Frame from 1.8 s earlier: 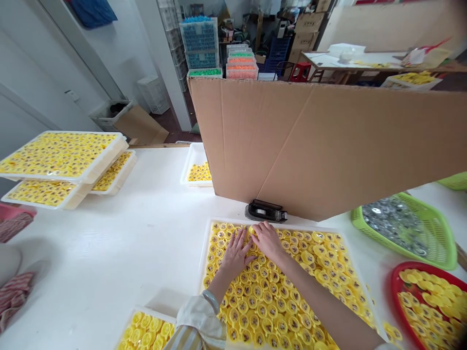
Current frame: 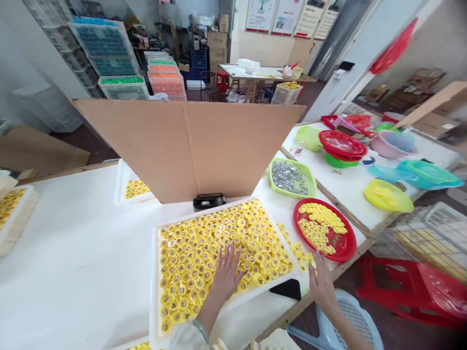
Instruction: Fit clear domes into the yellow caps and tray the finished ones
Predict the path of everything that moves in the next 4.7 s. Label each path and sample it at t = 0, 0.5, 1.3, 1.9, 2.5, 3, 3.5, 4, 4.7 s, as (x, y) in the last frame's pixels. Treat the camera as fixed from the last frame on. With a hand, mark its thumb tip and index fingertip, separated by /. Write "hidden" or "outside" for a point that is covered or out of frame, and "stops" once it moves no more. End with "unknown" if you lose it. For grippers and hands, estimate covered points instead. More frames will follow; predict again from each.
large bunch of finished yellow caps: (302, 256) (302, 256) (302, 258) (300, 260) (306, 266) (322, 269) (272, 277) (241, 270) hidden
left hand: (243, 269)/(240, 248) (297, 324)/(303, 306) (301, 271)/(293, 249) (301, 271)/(293, 253) (305, 274)/(297, 255) (328, 282)/(311, 257) (274, 286)/(258, 263) (250, 286)/(236, 257) (227, 278)/(231, 267)
right hand: (310, 266)/(313, 250) (323, 283)/(331, 267) (303, 272)/(296, 256) (303, 270)/(296, 260) (306, 273)/(298, 263) (325, 277)/(315, 267) (279, 285)/(264, 275) (255, 283)/(236, 267) (285, 245)/(287, 231)

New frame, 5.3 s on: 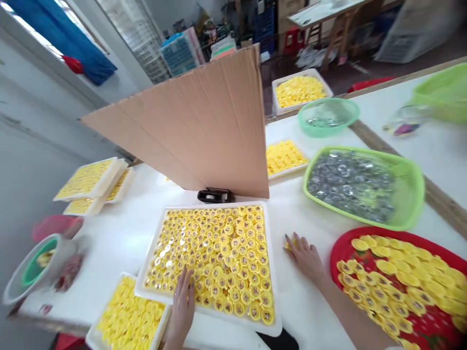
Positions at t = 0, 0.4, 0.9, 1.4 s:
small bunch of finished yellow caps: (290, 246) (295, 248) (287, 234) (209, 240)
left hand: (189, 286)/(191, 270) (201, 275)/(201, 258) (228, 239)/(232, 229) (161, 282)/(166, 271)
right hand: (289, 248)/(284, 235) (297, 250)/(288, 240) (279, 237)/(279, 226) (205, 249)/(201, 242)

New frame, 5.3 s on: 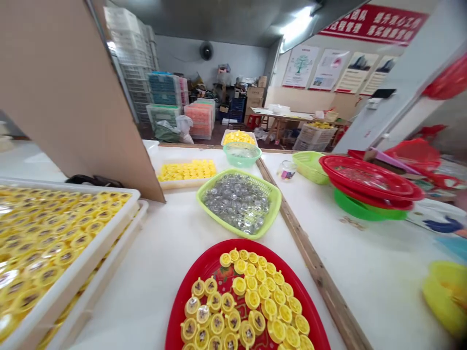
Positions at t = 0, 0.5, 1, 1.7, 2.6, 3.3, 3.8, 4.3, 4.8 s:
round red tray: (247, 306) (247, 306) (250, 319) (218, 320) outside stops
handful of clear domes: hidden hidden hidden hidden (249, 202) (232, 278) (252, 298) stops

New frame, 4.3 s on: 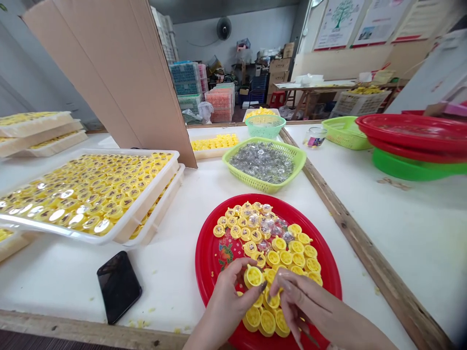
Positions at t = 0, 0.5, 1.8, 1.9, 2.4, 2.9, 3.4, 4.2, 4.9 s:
yellow cap: (254, 276) (259, 288) (256, 276) (256, 275) (256, 273) (253, 274) (262, 272) (261, 277) (226, 254)
clear plastic dome: hidden hidden (284, 256) (286, 253) (278, 265) (256, 272) (266, 272) (242, 260) (226, 252)
left hand: (262, 282)/(258, 265) (274, 303)/(271, 276) (270, 284)/(261, 262) (271, 283)/(261, 263) (272, 280)/(263, 258) (273, 280)/(265, 257) (274, 295)/(263, 252) (266, 275)/(267, 269) (232, 255)/(232, 245)
right hand: (279, 275)/(272, 297) (275, 283)/(284, 305) (297, 256)/(299, 253) (298, 252)/(297, 250) (291, 269)/(282, 262) (267, 287)/(255, 269) (274, 285)/(277, 260) (271, 294)/(272, 268) (270, 229)/(274, 225)

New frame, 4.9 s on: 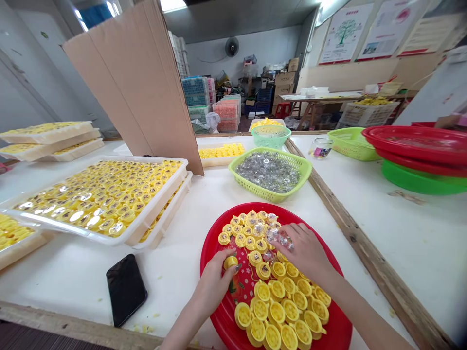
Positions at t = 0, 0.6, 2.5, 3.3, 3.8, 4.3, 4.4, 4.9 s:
yellow cap: (231, 262) (227, 254) stops
yellow cap: (243, 314) (243, 314) hidden hidden (239, 282) (238, 276) hidden hidden
clear plastic dome: hidden (287, 235) hidden hidden (238, 280) hidden hidden hidden
clear plastic dome: hidden hidden hidden hidden hidden hidden (282, 239) (284, 271)
left hand: (236, 263)/(236, 253) (229, 283)/(240, 270) unknown
right hand: (275, 238)/(279, 234) (286, 233)/(292, 235) unknown

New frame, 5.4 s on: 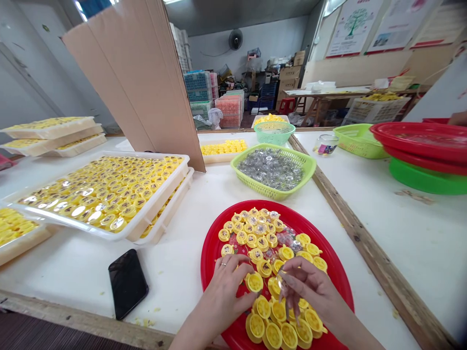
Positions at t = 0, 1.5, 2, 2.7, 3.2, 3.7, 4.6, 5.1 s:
yellow cap: (254, 282) (271, 305) (268, 309) (245, 299) (235, 273) (231, 265) stops
yellow cap: hidden hidden hidden hidden (261, 306) (264, 299) (258, 281) (261, 280)
clear plastic dome: (281, 280) (265, 305) (257, 309) (240, 282) (234, 272) (230, 264) stops
clear plastic dome: hidden hidden hidden hidden hidden (291, 251) (291, 267) (286, 274)
left hand: (254, 292)/(258, 277) (296, 334)/(283, 300) (282, 315)/(283, 294) (250, 302)/(258, 298) (233, 274)/(239, 267) (253, 300)/(268, 286) (257, 297)/(259, 272) (255, 292)/(255, 268)

